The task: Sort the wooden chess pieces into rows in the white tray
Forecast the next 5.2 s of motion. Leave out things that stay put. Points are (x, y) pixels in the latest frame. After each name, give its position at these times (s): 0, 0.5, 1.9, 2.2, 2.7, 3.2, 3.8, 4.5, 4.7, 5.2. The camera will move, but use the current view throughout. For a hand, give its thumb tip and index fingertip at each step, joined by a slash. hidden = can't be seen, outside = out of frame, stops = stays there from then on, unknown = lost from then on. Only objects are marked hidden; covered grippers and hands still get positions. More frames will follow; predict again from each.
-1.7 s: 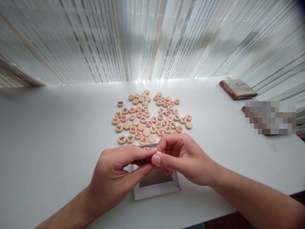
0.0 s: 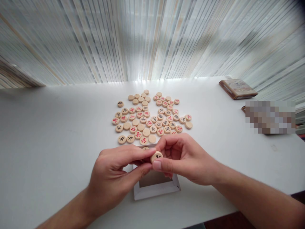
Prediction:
wooden chess piece with black 士 character: (157, 158) (152, 150) (153, 148) (151, 148) (152, 148) (153, 149) (152, 149) (155, 155) (153, 150) (156, 155)
left hand: (151, 164)/(161, 152) (148, 154)/(152, 146) (152, 153)/(154, 142) (151, 154)/(150, 143) (149, 154)/(149, 146) (148, 154)/(151, 147) (148, 155)/(149, 145) (151, 160)/(156, 149) (150, 156)/(153, 144) (153, 160)/(162, 151)
right hand: (151, 180)/(157, 161) (151, 163)/(147, 155) (152, 167)/(146, 141) (151, 159)/(147, 142) (151, 162)/(150, 145) (149, 161)/(153, 150) (151, 162)/(146, 143) (151, 159)/(149, 156) (152, 159)/(144, 151) (151, 169)/(153, 158)

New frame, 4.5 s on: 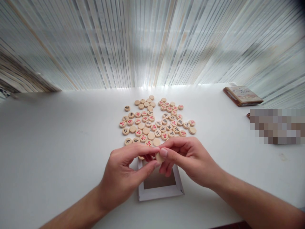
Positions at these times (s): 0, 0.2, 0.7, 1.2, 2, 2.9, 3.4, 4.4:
wooden chess piece with black 士 character: (161, 156) (158, 152) (161, 156) (161, 157) (162, 159) (156, 152) (159, 148) (151, 155)
left hand: (156, 161)/(161, 151) (155, 158)/(158, 146) (158, 162)/(167, 153) (157, 163)/(163, 153) (158, 165)/(162, 155) (158, 153)/(163, 145) (130, 130)/(139, 133) (133, 132)/(139, 133)
right hand: (158, 160)/(154, 157) (158, 160)/(150, 152) (157, 169)/(159, 160) (156, 169)/(156, 160) (158, 168)/(153, 160) (160, 158)/(151, 148) (159, 155)/(157, 146) (155, 157)/(153, 155)

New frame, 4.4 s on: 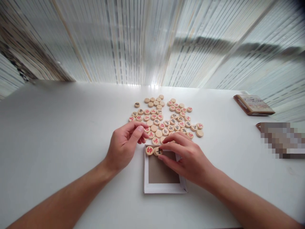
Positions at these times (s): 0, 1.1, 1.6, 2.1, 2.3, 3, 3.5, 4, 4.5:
wooden chess piece with red 士 character: (188, 118) (188, 118) (188, 118) (188, 118) (188, 118) (188, 118) (189, 118) (191, 115) (174, 133)
left hand: (144, 126)/(149, 128) (140, 123)/(145, 127) (136, 119)/(138, 121) (138, 123)/(139, 124) (138, 123)/(139, 124) (125, 112)/(126, 113) (129, 116)/(131, 117) (131, 117)/(132, 118) (145, 129)/(147, 130)
right hand: (161, 153)/(160, 151) (177, 131)/(176, 130) (188, 117)/(186, 121) (188, 116)/(186, 121) (189, 116)/(187, 120) (206, 107)/(202, 107) (187, 117)/(188, 116) (189, 114)/(192, 115) (171, 136)/(171, 131)

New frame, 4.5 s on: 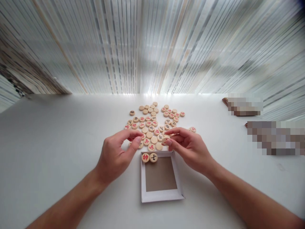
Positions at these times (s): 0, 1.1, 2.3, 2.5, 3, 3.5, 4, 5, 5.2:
wooden chess piece with red 士 character: (165, 139) (162, 156) (165, 159) (164, 159) (163, 156) (167, 158) stops
left hand: (140, 137)/(142, 137) (158, 161)/(164, 155) (159, 163)/(167, 157) (160, 165)/(166, 157) (160, 163)/(164, 150) (160, 165)/(169, 153) (158, 163)/(166, 151) stops
right hand: (164, 142)/(165, 137) (162, 158)/(162, 162) (156, 166)/(163, 164) (160, 162)/(163, 163) (163, 160)/(160, 158) (158, 171)/(164, 160) (161, 169)/(162, 160) (160, 173)/(165, 162) (163, 165)/(164, 161)

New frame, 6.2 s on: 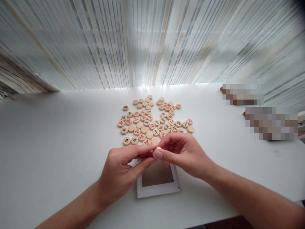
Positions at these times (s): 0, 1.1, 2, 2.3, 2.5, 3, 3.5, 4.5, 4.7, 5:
left hand: (154, 159)/(160, 148) (151, 154)/(158, 145) (152, 158)/(156, 145) (153, 156)/(155, 144) (153, 156)/(154, 144) (153, 153)/(154, 143) (152, 153)/(154, 145) (153, 157)/(150, 149) (154, 155)/(152, 146) (155, 156)/(154, 144)
right hand: (153, 164)/(158, 154) (154, 162)/(153, 148) (153, 166)/(154, 144) (155, 168)/(153, 144) (155, 167)/(152, 145) (156, 167)/(152, 144) (156, 169)/(154, 148) stops

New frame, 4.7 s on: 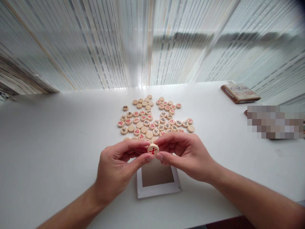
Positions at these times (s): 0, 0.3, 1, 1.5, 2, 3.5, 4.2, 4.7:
wooden chess piece with red 士 character: (153, 150) (153, 151) (153, 149) (155, 150) (156, 151) hidden (161, 158) (154, 151)
left hand: (153, 155)/(151, 146) (154, 157)/(153, 144) (154, 157)/(155, 142) (151, 153)/(156, 145) (154, 159)/(156, 144) (156, 165)/(166, 156) (158, 163)/(163, 153) (152, 154)/(155, 147)
right hand: (155, 168)/(154, 146) (155, 166)/(153, 146) (154, 162)/(149, 145) (154, 160)/(153, 150) (155, 154)/(161, 161) (151, 167)/(165, 165) (155, 173)/(163, 164) (154, 161)/(150, 154)

